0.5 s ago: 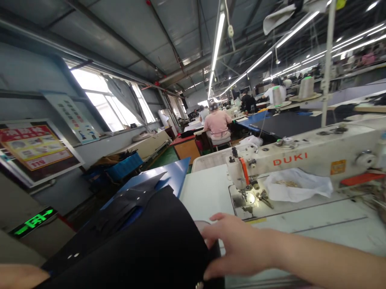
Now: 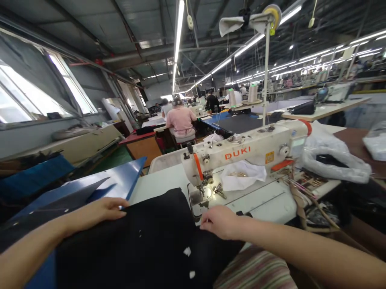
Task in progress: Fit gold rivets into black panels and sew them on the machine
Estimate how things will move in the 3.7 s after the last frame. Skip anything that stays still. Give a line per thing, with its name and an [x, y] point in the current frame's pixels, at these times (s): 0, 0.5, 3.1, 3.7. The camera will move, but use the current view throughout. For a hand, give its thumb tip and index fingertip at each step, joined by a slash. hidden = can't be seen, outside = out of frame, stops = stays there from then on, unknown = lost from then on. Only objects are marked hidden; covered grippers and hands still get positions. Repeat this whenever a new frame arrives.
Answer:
black fabric panel: [151, 245] [174, 236] [201, 222] [180, 245]
small black fabric strip: hidden hidden [274, 171] [200, 210]
right hand: [201, 232]/[203, 232] [206, 216]/[209, 217] [279, 171]/[280, 170] [195, 210]/[200, 208]

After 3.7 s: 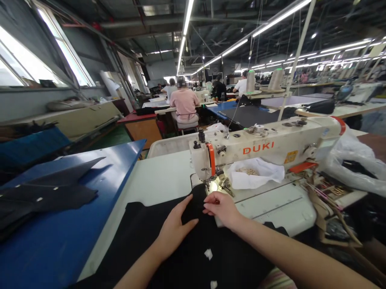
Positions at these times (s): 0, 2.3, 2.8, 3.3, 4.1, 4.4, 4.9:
black fabric panel: [184, 250] [206, 222] stops
right hand: [200, 205]/[205, 203] [346, 157]/[351, 157] unknown

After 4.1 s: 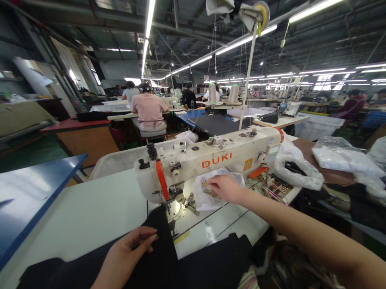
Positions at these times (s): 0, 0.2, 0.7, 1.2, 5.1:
gold metal ring: hidden hidden [210, 185] [207, 197] hidden
right hand: [210, 188]/[208, 193] [205, 188]/[204, 190] [212, 187]/[209, 190] [207, 202]/[206, 198] unknown

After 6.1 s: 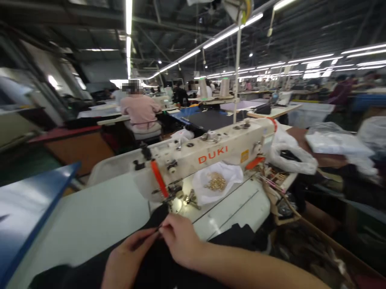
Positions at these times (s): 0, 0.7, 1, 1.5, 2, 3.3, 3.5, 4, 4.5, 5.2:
black fabric panel: [157, 269] [157, 269] [157, 269] [157, 269] [157, 269] outside outside outside outside outside
gold metal ring: [160, 230] [161, 237] [161, 236] [162, 238] [160, 243] hidden hidden hidden hidden hidden
small black fabric strip: [157, 230] [163, 240] [163, 239] [163, 240] [167, 239] hidden hidden hidden hidden hidden
right hand: [161, 231]/[160, 234] [165, 238]/[161, 240] [165, 240]/[160, 243] [166, 238]/[161, 241] [171, 238]/[169, 242] [167, 233]/[166, 235] [167, 232]/[166, 236] [175, 230]/[172, 233] [174, 232]/[174, 235] [182, 255]/[174, 256]

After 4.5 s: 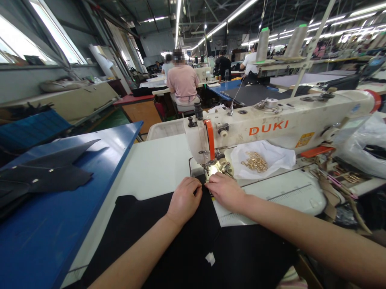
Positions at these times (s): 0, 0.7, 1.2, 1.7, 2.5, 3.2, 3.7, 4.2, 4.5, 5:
black fabric panel: [186, 249] [188, 246] [189, 244] [189, 239] [192, 228] [191, 229] [190, 234] [193, 230] [196, 219] [196, 212]
left hand: [200, 186]/[203, 190] [201, 185]/[204, 190] [201, 185]/[205, 189] [201, 187]/[203, 190] [204, 186]/[205, 186] [204, 186]/[206, 184] [203, 188]/[207, 185] [204, 186]/[209, 182] [206, 181]/[210, 177] [206, 178]/[210, 175]
right hand: [208, 188]/[208, 191] [215, 208]/[208, 206] [216, 215]/[209, 214] [211, 210]/[204, 204] [210, 210]/[204, 205] [210, 209]/[203, 204] [209, 208]/[203, 200] [210, 199]/[206, 195] [211, 193]/[208, 190] [212, 190]/[208, 188]

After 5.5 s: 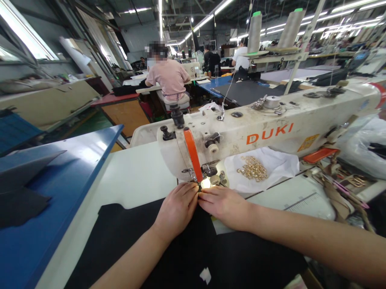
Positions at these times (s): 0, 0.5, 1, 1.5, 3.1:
black fabric panel: [183, 257] [181, 258] [182, 253] [182, 247] outside
left hand: [198, 195]/[201, 189] [196, 195]/[200, 189] [196, 196]/[200, 188] [196, 193]/[198, 186] outside
right hand: [204, 209]/[201, 205] [204, 208]/[199, 203] [203, 209]/[200, 205] [202, 206]/[199, 202] [201, 239]/[189, 233]

